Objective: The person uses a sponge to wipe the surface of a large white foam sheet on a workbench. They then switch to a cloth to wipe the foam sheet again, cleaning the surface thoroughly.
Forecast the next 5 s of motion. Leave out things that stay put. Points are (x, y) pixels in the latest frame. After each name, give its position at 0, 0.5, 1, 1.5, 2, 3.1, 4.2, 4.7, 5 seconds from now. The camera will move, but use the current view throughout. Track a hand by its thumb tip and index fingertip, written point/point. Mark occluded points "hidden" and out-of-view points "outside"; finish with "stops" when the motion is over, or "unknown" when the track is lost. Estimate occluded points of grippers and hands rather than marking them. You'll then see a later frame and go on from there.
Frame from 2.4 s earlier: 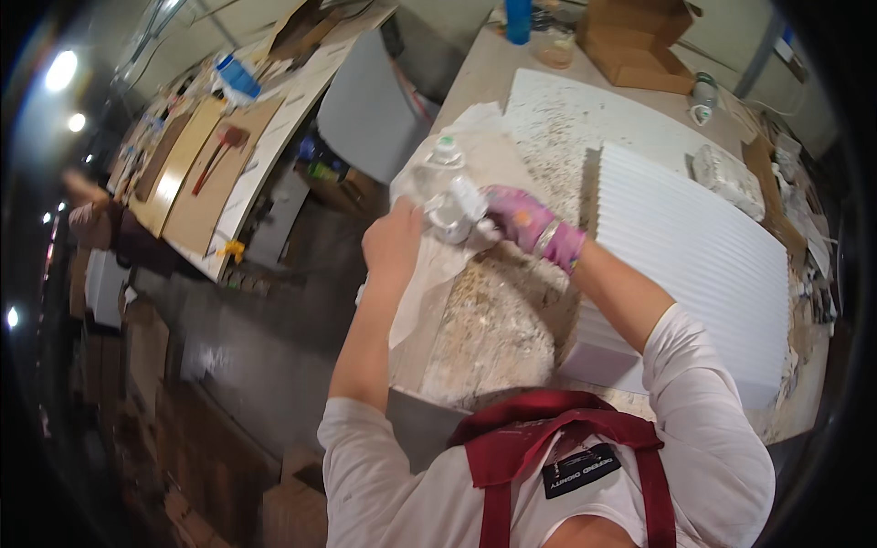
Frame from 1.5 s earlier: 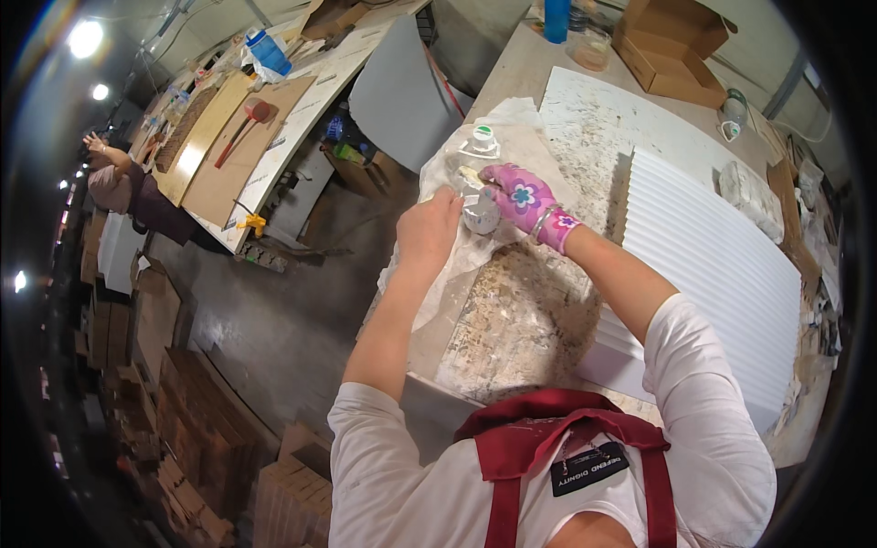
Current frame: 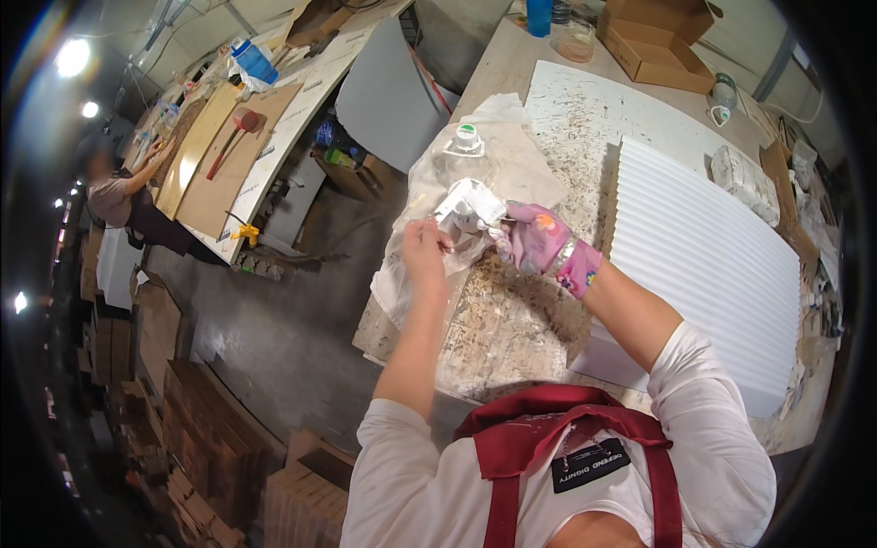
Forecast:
small yellow sponge: (484, 203) (479, 186) (460, 178) (494, 188) (540, 200) (755, 399) (763, 336) (764, 340) (681, 346)
left hand: (430, 218)/(436, 226) (450, 206)/(441, 211) (449, 208)/(442, 216) (443, 201)/(433, 207) (463, 220)/(459, 218) (572, 356)/(583, 327) (627, 385)/(639, 379) stops
right hand: (511, 209)/(490, 215) (492, 190)/(480, 195) (476, 198)/(478, 182) (517, 190)/(494, 190) (557, 212)/(544, 210) (754, 414)/(754, 390) (765, 349)/(763, 351) (761, 348)/(758, 344) (693, 360)/(691, 350)

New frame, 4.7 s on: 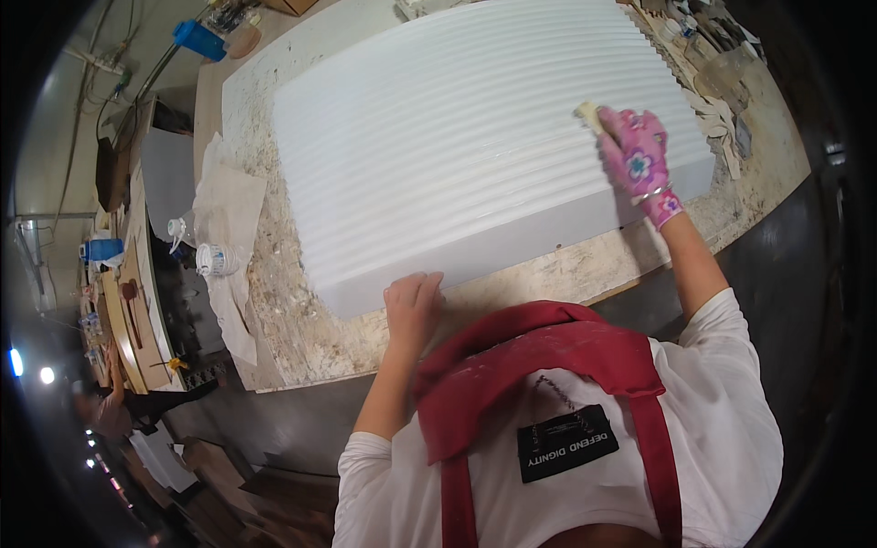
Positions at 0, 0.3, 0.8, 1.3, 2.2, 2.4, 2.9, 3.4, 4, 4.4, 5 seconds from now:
small yellow sponge: (591, 116) (445, 218) (611, 148) (714, 142) (671, 115) (707, 114) (636, 70) (685, 85) (370, 224) (435, 167) (605, 64)
left hand: (432, 289)/(437, 276) (431, 287)/(436, 277) (428, 289)/(430, 276) (478, 271)/(479, 256) (481, 273)/(486, 261) (488, 270)/(493, 259) (358, 307)/(353, 295) (254, 277)/(250, 272) (287, 227)/(288, 222) (279, 209)/(278, 203) (271, 212)/(273, 208)
right hand: (593, 129)/(587, 128) (477, 219)/(469, 209) (626, 157)/(625, 166) (714, 152)/(715, 144) (685, 137)/(683, 117) (700, 126)/(703, 117) (643, 83)/(635, 77) (689, 100)/(688, 89) (386, 201)/(388, 201) (457, 167)/(443, 159) (625, 77)/(611, 69)

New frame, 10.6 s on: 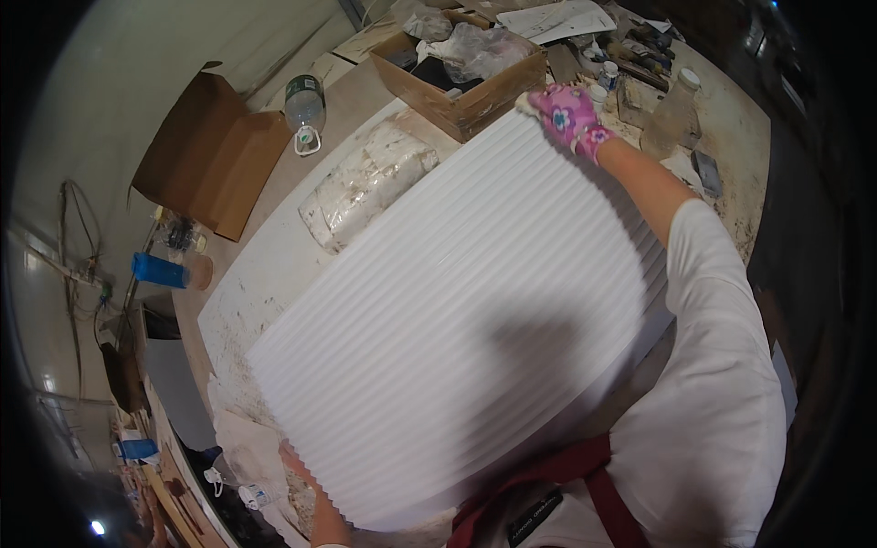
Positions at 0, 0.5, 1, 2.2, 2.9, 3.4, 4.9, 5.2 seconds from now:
small yellow sponge: (526, 103) (556, 105) (346, 269) (394, 254) (310, 292) (340, 321) (398, 308) (378, 438)
left hand: (294, 440)/(295, 437) (293, 437)/(295, 434) (296, 442)/(295, 439) (303, 437)/(292, 434) (304, 437)/(297, 428) (302, 438)/(296, 430) (302, 433)/(296, 426) (305, 425)/(301, 423)
right hand: (541, 121)/(529, 108) (557, 118)/(555, 117) (351, 277)/(356, 267) (422, 242)/(406, 234) (327, 287)/(323, 284) (352, 304)/(359, 296) (413, 337)/(398, 336) (407, 439)/(384, 439)

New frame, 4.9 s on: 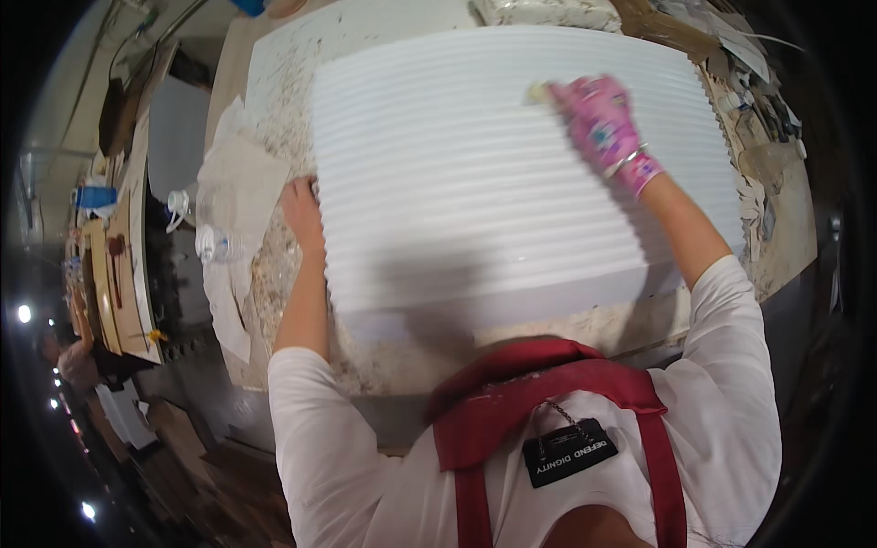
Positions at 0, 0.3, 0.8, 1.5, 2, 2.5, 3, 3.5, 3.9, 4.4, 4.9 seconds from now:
small yellow sponge: (540, 93) (445, 202) (514, 222) (335, 307) (325, 292) (452, 209) (381, 291) (326, 260) (318, 235) (343, 253) (312, 203)
left hand: (311, 192)/(308, 182) (321, 182)/(316, 181) (300, 241)/(301, 226) (394, 321)/(349, 285) (394, 319)/(349, 286) (291, 272)/(284, 251) (312, 169)/(299, 155) (314, 168)/(301, 155) (312, 150)/(302, 138) (316, 143)/(305, 130) (317, 142)/(308, 131)
right hand: (535, 126)/(519, 118) (478, 218)/(455, 204) (538, 251)/(516, 224) (366, 290)/(341, 284) (357, 279)/(338, 274) (469, 247)/(439, 219) (419, 292)/(395, 278) (358, 253)/(334, 243) (345, 252)/(331, 243) (389, 248)/(365, 233) (341, 215)/(320, 203)

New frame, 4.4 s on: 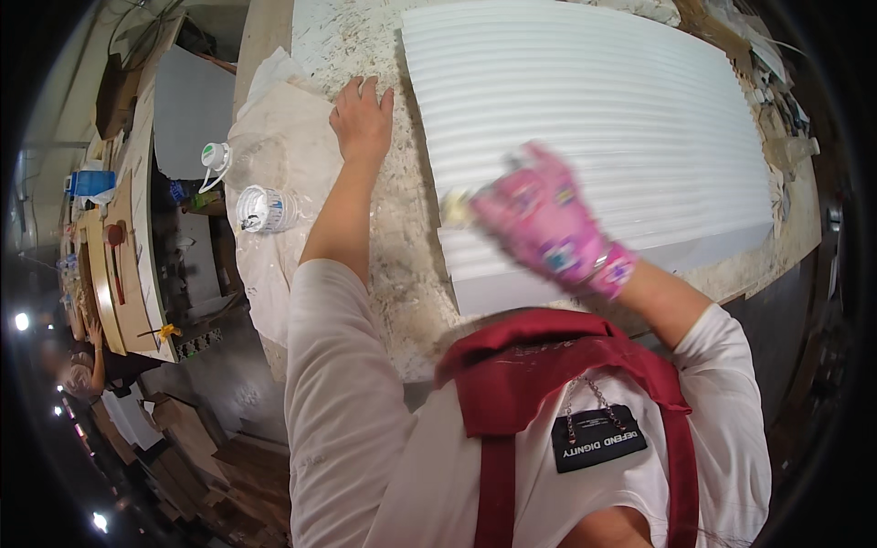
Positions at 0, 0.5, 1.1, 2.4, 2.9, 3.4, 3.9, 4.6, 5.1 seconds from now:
small yellow sponge: (456, 208) (419, 149) (551, 121) (559, 50) (596, 98) (438, 78) (403, 57) (621, 54) (402, 50)
left hand: (390, 91)/(374, 78) (390, 91)/(376, 79) (387, 94)/(372, 81) (387, 94)/(371, 79) (392, 73)/(373, 57) (395, 71)/(376, 59) stops
right hand: (511, 205)/(490, 186) (455, 165)/(431, 149) (587, 139)/(575, 117) (564, 75)/(554, 65) (630, 96)/(642, 103) (470, 89)/(454, 83) (423, 68)/(426, 61) (627, 72)/(620, 55) (436, 39)/(408, 40)

